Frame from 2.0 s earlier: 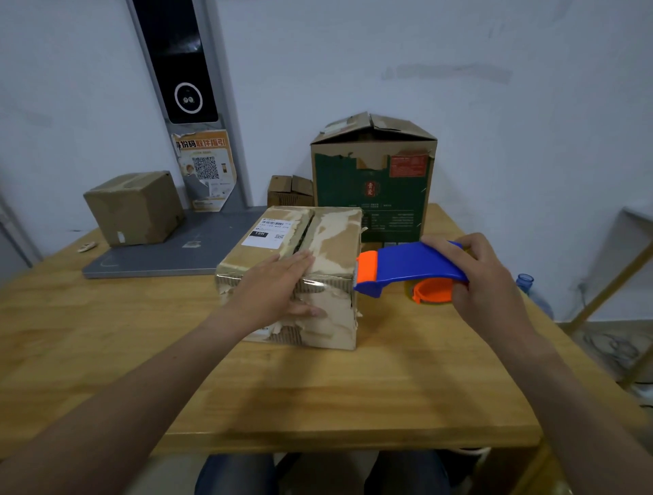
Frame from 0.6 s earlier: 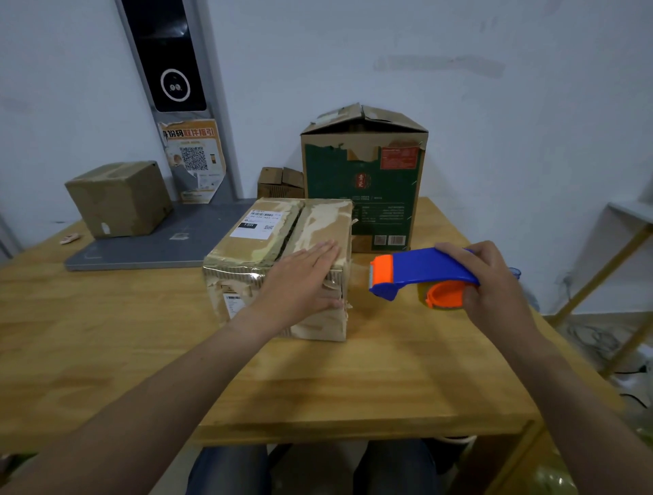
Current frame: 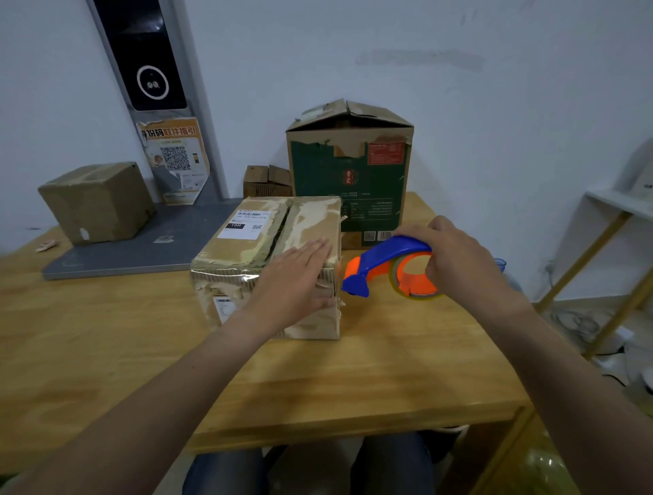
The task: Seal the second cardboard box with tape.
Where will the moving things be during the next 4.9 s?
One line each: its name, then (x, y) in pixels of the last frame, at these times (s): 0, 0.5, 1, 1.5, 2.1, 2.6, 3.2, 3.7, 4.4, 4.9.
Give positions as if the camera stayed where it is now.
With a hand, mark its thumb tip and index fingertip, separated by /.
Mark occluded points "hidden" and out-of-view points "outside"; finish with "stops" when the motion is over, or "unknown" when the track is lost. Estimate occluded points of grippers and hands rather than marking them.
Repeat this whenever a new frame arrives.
blue and orange tape dispenser: (398, 265) (410, 306) (382, 301) stops
worn cardboard box with white label: (272, 265) (271, 265) (272, 265) (271, 266) (266, 263) (265, 267) (267, 264) (271, 265) (233, 280) (241, 279)
left hand: (338, 295)/(329, 232) (340, 299)/(328, 234) (260, 247)/(251, 221) (257, 251)/(247, 230) (220, 255)/(197, 241) (236, 247)/(215, 214) (243, 279)/(248, 233) (233, 283)/(223, 258) (263, 270)/(245, 255) (272, 271)/(258, 239)
right hand: (427, 256)/(395, 225) (440, 300)/(443, 301) (333, 232)/(341, 246) (278, 252)/(278, 228) (316, 252)/(326, 225) (298, 238)/(312, 213) (263, 276)/(279, 244) (301, 259)/(328, 225) (298, 220)/(300, 214) (298, 225)/(307, 216)

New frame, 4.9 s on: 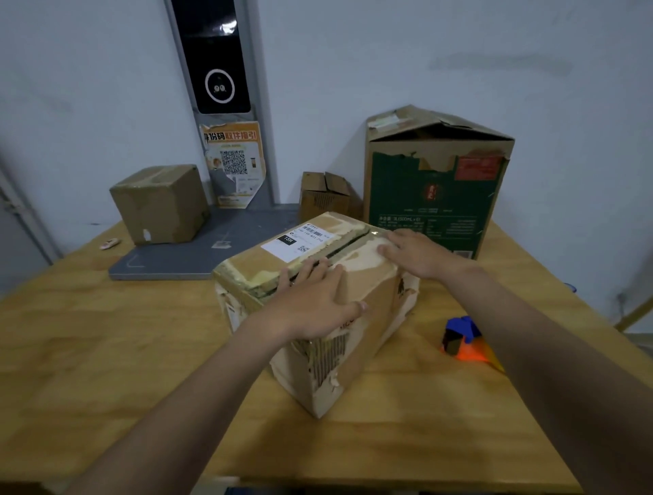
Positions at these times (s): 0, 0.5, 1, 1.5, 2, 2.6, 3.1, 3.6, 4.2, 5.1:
blue and orange tape dispenser: (471, 341) (471, 341) (471, 341) (471, 341) (471, 341) (471, 341) (497, 339) (520, 274) (423, 222) (415, 216)
worn cardboard box with white label: (318, 301) (305, 321) (308, 320) (336, 337) (348, 336) (371, 293) (372, 291) (379, 293) stops
left hand: (365, 300)/(341, 260) (262, 308)/(278, 292) (432, 353)/(398, 314) (354, 384)/(371, 326) (325, 367)/(339, 314) (356, 308)/(354, 261) (448, 314)/(448, 272) (456, 289)/(454, 277) (359, 197)/(361, 221) (350, 183)/(349, 221)
right hand: (379, 245)/(383, 234) (378, 305)/(405, 320) (378, 279)/(373, 256) (414, 312)/(421, 328) (382, 379)/(391, 306) (397, 319)/(413, 274) (511, 333)/(511, 308) (566, 298)/(560, 260) (455, 228)/(444, 191) (454, 223)/(448, 182)

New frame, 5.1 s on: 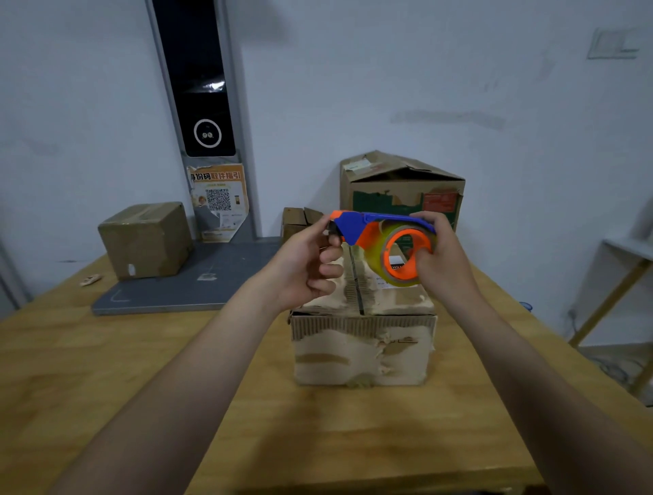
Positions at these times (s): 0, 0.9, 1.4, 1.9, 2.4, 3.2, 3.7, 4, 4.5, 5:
blue and orange tape dispenser: (385, 243) (400, 285) (438, 295) (426, 296) (421, 296) (417, 297) (416, 299) (406, 297) (382, 297) (395, 298)
worn cardboard box with white label: (362, 314) (362, 314) (362, 314) (362, 314) (362, 314) (362, 314) (360, 315) (353, 313) (337, 313) (339, 312)
left hand: (332, 218)/(333, 248) (326, 284)/(316, 311) (279, 287)/(261, 315) (278, 299)/(263, 328) (288, 310)/(287, 337) (309, 301)/(299, 276) (365, 346)/(341, 285) (361, 339)/(336, 290) (359, 347)/(336, 289) (358, 344)/(338, 283)
right hand: (416, 248)/(409, 216) (439, 287)/(419, 234) (473, 301)/(461, 257) (460, 296)/(451, 258) (459, 295)/(446, 257) (453, 295)/(438, 256) (450, 299)/(433, 259) (442, 298)/(423, 258) (420, 297)/(394, 256) (426, 296)/(402, 253)

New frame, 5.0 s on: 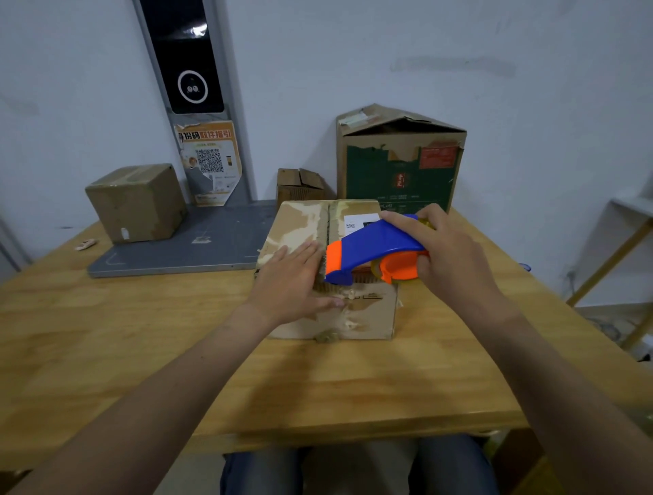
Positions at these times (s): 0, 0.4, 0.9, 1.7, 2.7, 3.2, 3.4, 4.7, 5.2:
blue and orange tape dispenser: (380, 250) (395, 255) (434, 259) (428, 259) (456, 260) (466, 273) (449, 274) (469, 274) (491, 277)
left hand: (346, 299)/(327, 240) (344, 300)/(321, 242) (346, 296)/(320, 241) (378, 300)/(354, 239) (383, 299)/(365, 242) (386, 302)/(365, 243) (373, 303)/(353, 245) (397, 285)/(386, 238) (398, 288)/(382, 240)
right hand: (415, 250)/(391, 206) (434, 260)/(407, 213) (458, 264)/(448, 219) (459, 264)/(448, 224) (493, 264)/(475, 224) (496, 277)/(480, 239) (480, 282)/(461, 241) (487, 279)/(477, 233) (521, 282)/(499, 235)

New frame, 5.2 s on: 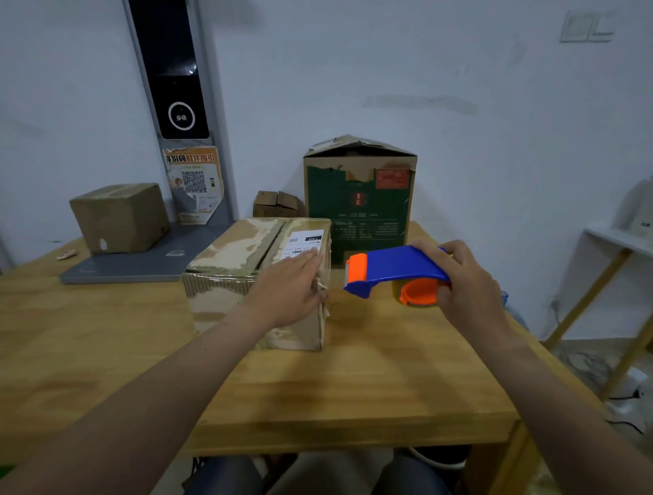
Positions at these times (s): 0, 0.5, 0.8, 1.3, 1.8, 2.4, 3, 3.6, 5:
blue and orange tape dispenser: (400, 272) (387, 276) (403, 292) (406, 316) (370, 306) stops
worn cardboard box with white label: (263, 282) (263, 280) (263, 280) (266, 278) (277, 281) (284, 284) stops
left hand: (332, 290)/(321, 245) (326, 307)/(324, 243) (324, 306)/(324, 243) (333, 298)/(329, 241) (258, 250)/(246, 228) (230, 259)/(222, 242) (216, 256)/(219, 254) (262, 281)/(249, 242) (228, 270)/(206, 240)
right hand: (445, 286)/(420, 239) (423, 268)/(395, 236) (427, 269)/(399, 252) (427, 315)/(436, 319) (309, 247)/(313, 245) (300, 259)/(317, 240) (322, 255)/(321, 242) (246, 266)/(275, 258) (299, 269)/(317, 240)

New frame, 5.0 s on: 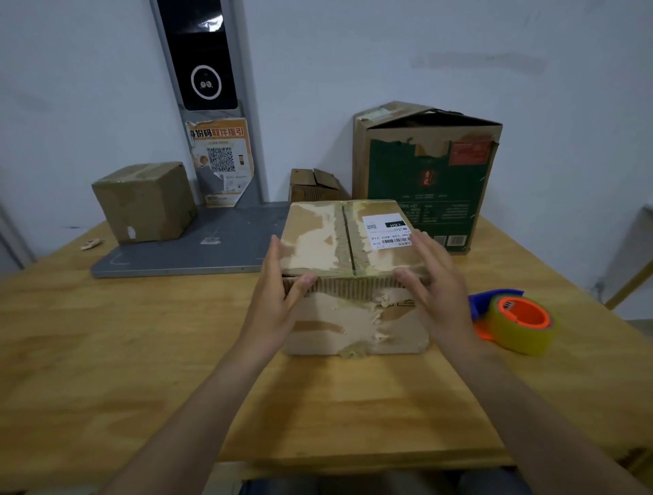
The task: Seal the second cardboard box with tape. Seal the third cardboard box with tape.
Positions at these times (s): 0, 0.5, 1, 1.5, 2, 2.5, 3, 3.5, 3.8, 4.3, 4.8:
worn cardboard box with white label: (353, 278) (354, 274) (276, 225) (230, 234) (226, 216) (217, 209) stops
small brown cardboard box: (317, 187) (317, 187) (317, 187) (317, 187) (317, 187) (317, 187) (315, 193) (318, 201) (317, 204) (324, 244) (334, 298)
left hand: (313, 272)/(275, 234) (336, 283)/(299, 266) (233, 244)/(192, 215) (192, 226)/(169, 216) (191, 206)/(167, 198) (217, 193)/(193, 169) (307, 200)/(300, 185) (312, 202)/(297, 190) (308, 210)/(294, 195) (302, 258)/(292, 233) (279, 267)/(295, 266)
right hand: (394, 268)/(409, 232) (389, 285)/(394, 260) (292, 247)/(309, 218) (227, 232)/(249, 220) (222, 211)/(240, 201) (279, 207)/(307, 181) (311, 200)/(324, 187) (319, 201)/(341, 187) (321, 207)/(343, 189) (330, 255)/(348, 234) (381, 262)/(387, 234)

